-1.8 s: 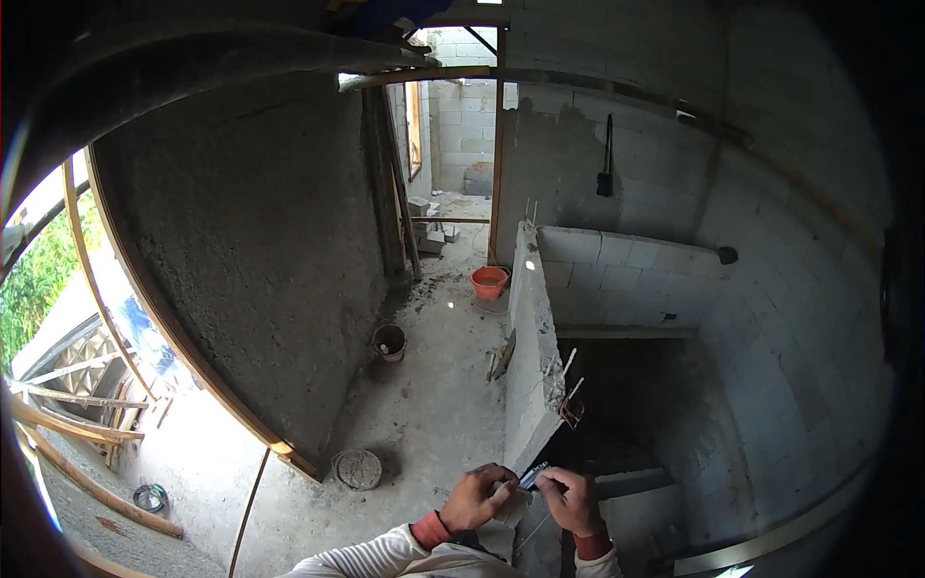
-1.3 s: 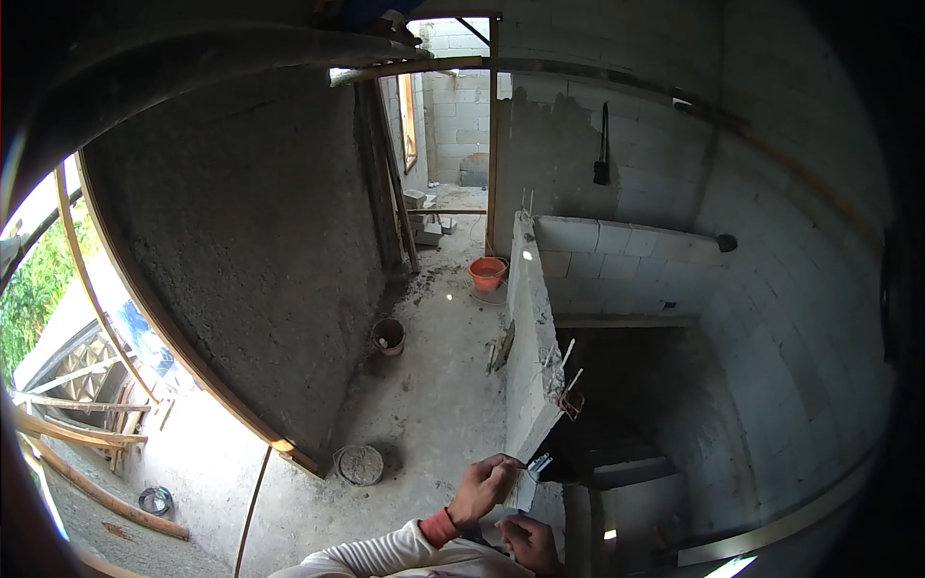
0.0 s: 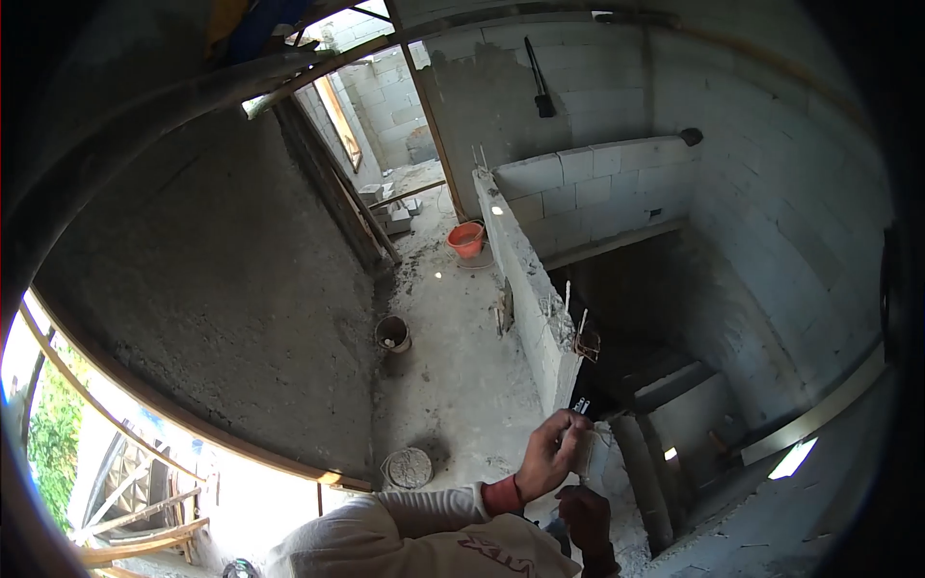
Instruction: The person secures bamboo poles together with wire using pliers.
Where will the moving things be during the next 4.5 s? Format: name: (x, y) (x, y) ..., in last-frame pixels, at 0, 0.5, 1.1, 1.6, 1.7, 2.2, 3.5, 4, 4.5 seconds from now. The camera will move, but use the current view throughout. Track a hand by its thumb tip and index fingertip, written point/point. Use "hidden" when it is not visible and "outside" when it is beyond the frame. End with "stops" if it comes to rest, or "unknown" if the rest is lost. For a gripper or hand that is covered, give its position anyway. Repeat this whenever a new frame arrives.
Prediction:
grey spool wound with white string: (585, 454) (581, 484) (591, 527) (588, 494) (586, 505) (640, 471) (550, 470) (534, 518) (544, 540)
left hand: (579, 430)/(587, 431) (597, 467)/(599, 465) (608, 515)/(605, 516) (596, 474)/(603, 476) (596, 483)/(603, 482) (637, 476)/(659, 433) (565, 441)/(564, 436) (553, 491)/(553, 486) (564, 514)/(565, 509)
right hand: (571, 495)/(563, 501) (567, 511)/(562, 509) (550, 545)/(552, 540) (553, 527)/(561, 518) (553, 538)/(561, 525) (578, 559)/(584, 549) (552, 491)/(547, 491) (560, 513)/(553, 516) (575, 529)/(574, 528)

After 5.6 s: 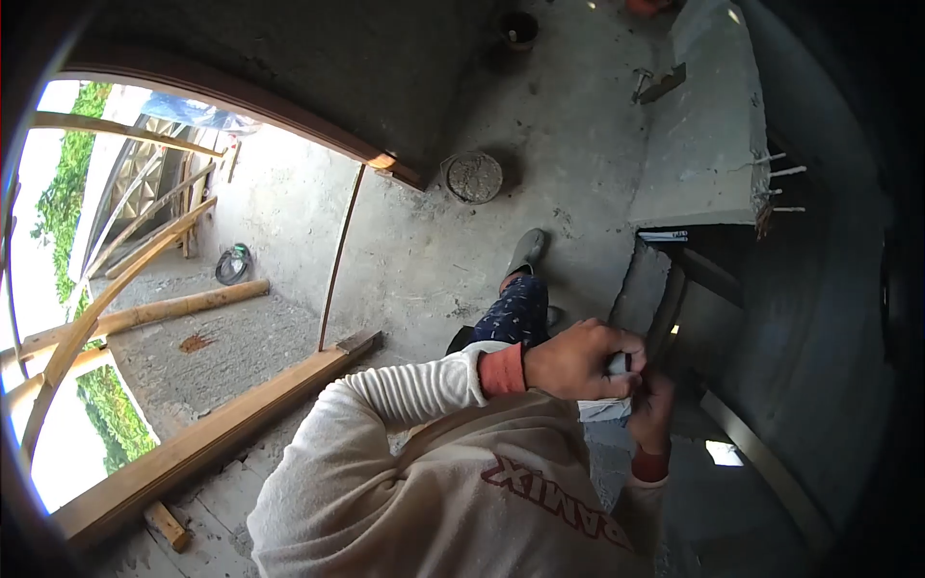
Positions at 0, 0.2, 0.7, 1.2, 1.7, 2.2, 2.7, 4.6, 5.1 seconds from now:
grey spool wound with white string: (616, 379) (596, 347) (550, 278) (507, 296) (464, 329) (165, 385) (137, 413) hidden (136, 416)
left hand: (631, 377)/(632, 364) (576, 342)/(576, 321) (527, 252)/(528, 241) (486, 296)/(497, 292) (440, 343)/(437, 330) (166, 376)/(158, 386) (132, 417)/(142, 428) (123, 407)/(126, 418) (115, 405)/(113, 413)
right hand: (632, 377)/(625, 374) (593, 328)/(589, 338) (534, 281)/(531, 236) (525, 353)/(496, 329) (464, 357)/(441, 322) (300, 273)/(306, 267) (216, 262)/(223, 267) (184, 214)/(188, 214) (238, 145)/(241, 149)

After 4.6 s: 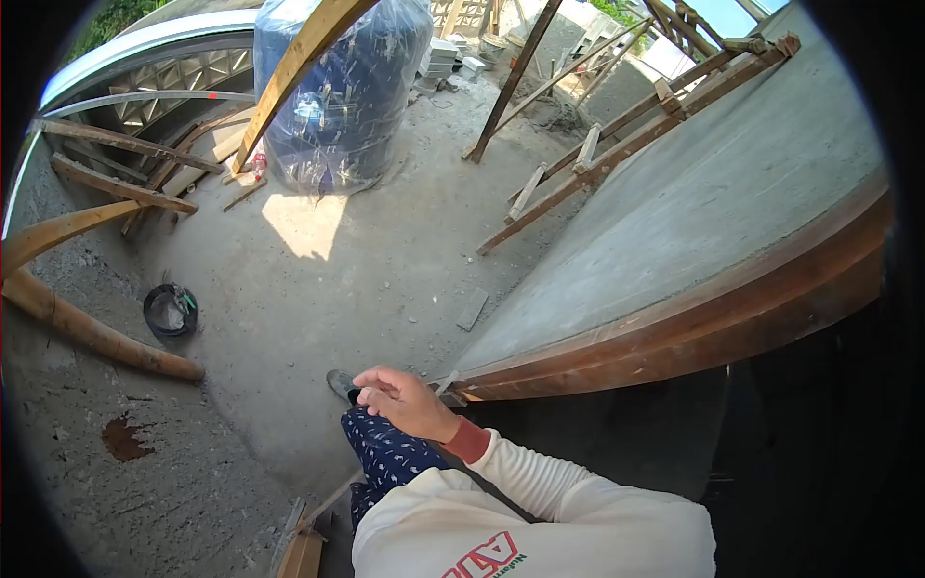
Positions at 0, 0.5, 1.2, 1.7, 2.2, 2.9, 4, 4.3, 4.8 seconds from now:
right hand: (367, 393)/(358, 385) (570, 414)/(564, 418) (547, 478)/(527, 480) (536, 505)/(516, 507) (607, 516)/(595, 517) (666, 484)/(659, 484) (717, 315)/(715, 315) (717, 290)/(715, 290) (712, 249)/(709, 250)

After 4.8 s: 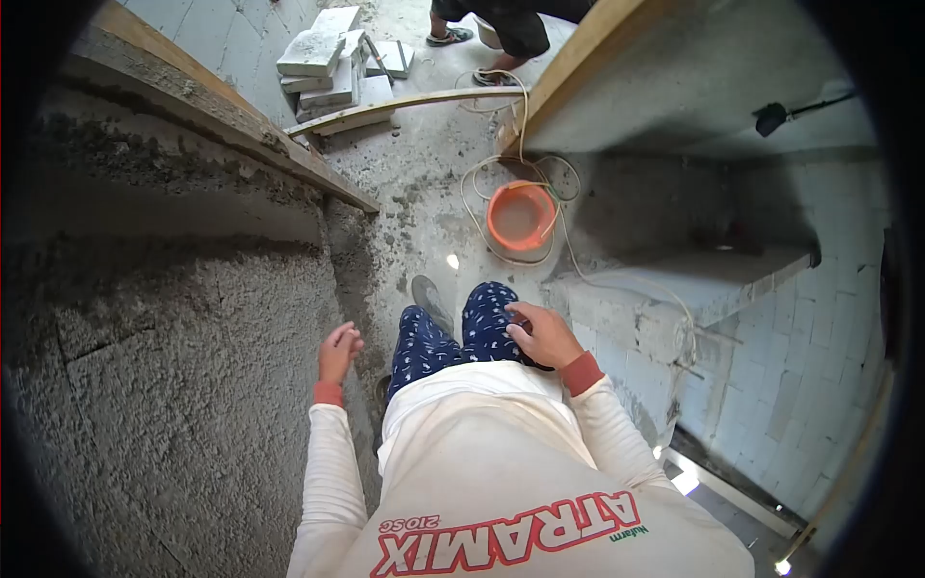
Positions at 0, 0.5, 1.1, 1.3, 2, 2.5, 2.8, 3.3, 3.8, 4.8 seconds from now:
yellow-handled pliers: hidden hidden outside outside outside (223, 265) (208, 307) (103, 255) hidden hidden
left hand: (351, 330)/(353, 323) (376, 323)/(388, 323) (403, 257)/(396, 251) (405, 257)/(395, 254) (378, 265)/(362, 260) (343, 296)/(294, 258) (372, 296)/(337, 285) (344, 412)/(292, 442) unknown
right hand: (512, 329)/(510, 310) (495, 201)/(494, 187) (504, 50)/(511, 41) (518, 19)/outside (455, 4)/(473, 11) (311, 256)/(250, 235) (289, 288)/(256, 291) (204, 269)/(221, 279) unknown

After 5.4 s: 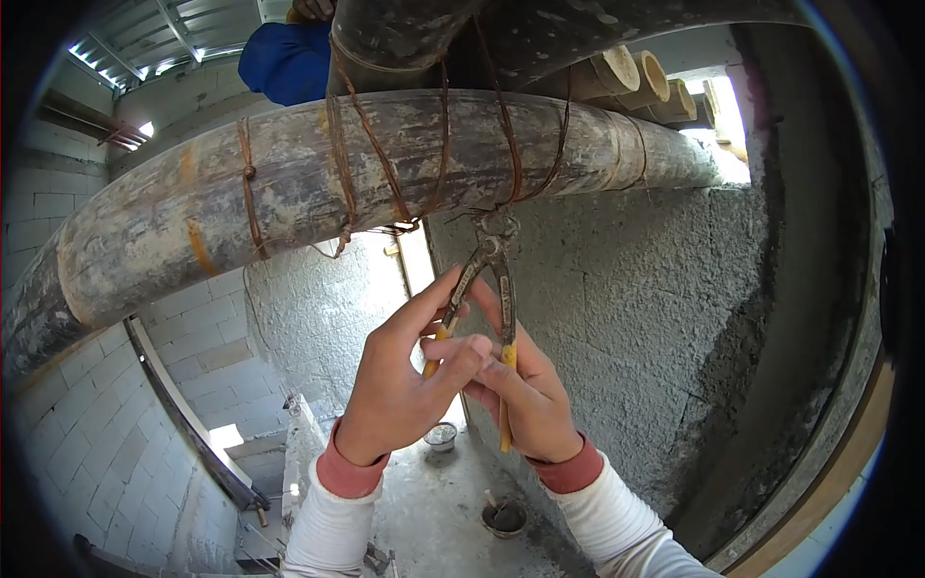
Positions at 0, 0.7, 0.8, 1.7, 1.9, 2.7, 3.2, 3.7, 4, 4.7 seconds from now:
yellow-handled pliers: (484, 296) (490, 282) (491, 280) (506, 278) (503, 274) (487, 291) (495, 291) (514, 303) (515, 298) (521, 297)
rusty tie wire: (517, 192) (515, 194) (515, 191) (514, 194) (515, 194) (519, 191) (517, 190) (547, 186) (556, 189) (560, 187)
left hand: (484, 347)/(456, 272) (494, 327)/(469, 260) (500, 320)/(476, 258) (566, 275)/(540, 303) (559, 254)/(537, 290) (530, 236)/(517, 288) (536, 233)/(524, 291) (535, 228)/(538, 284) (528, 226)/(536, 278) (525, 226)/(537, 277)
right hand: (483, 358)/(474, 295) (466, 343)/(487, 280) (466, 339)/(494, 276) (482, 352)/(502, 338) (471, 365)/(481, 348) (470, 354)/(443, 354) (483, 360)/(454, 391) (503, 375)/(493, 414) (509, 377)/(506, 412) (519, 372)/(515, 408)

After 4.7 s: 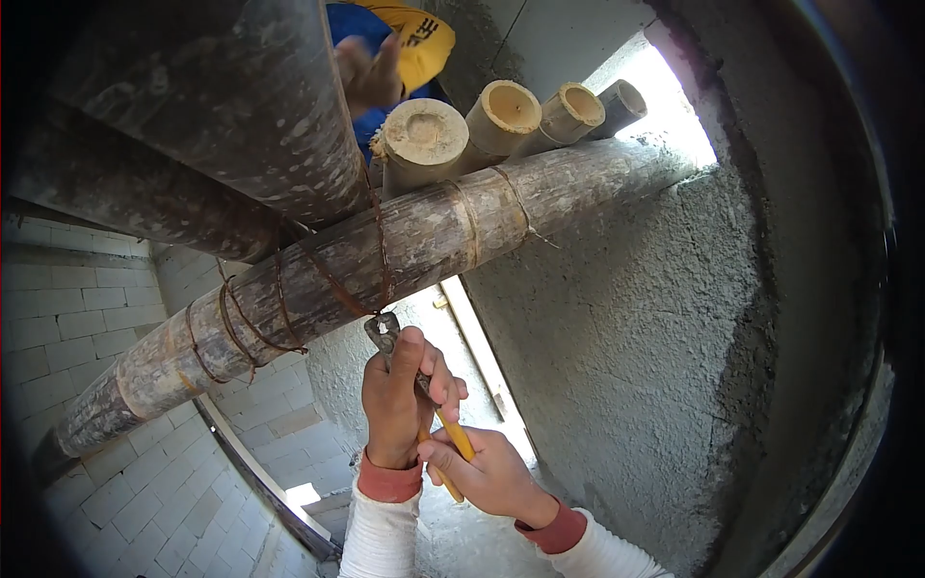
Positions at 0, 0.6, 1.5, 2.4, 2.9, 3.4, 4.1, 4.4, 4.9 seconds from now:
yellow-handled pliers: (413, 383) (413, 384) (431, 411) (450, 241) (453, 250) (472, 371) (445, 379) (420, 362) (405, 365)
left hand: (397, 325)/(422, 365) (395, 325)/(421, 368) (367, 336)/(392, 305) (390, 320)/(406, 314) (389, 320)/(408, 320) (369, 330)/(385, 347) (374, 366)/(399, 333) (414, 393)/(425, 347) (403, 386)/(405, 362)
right hand: (424, 444)/(434, 471) (421, 449)/(433, 467) (447, 469)/(439, 455) (479, 323)/(485, 313) (478, 329)/(486, 320) (476, 432)/(470, 427) (434, 430)/(460, 372) (416, 420)/(443, 361) (404, 434)/(413, 397)

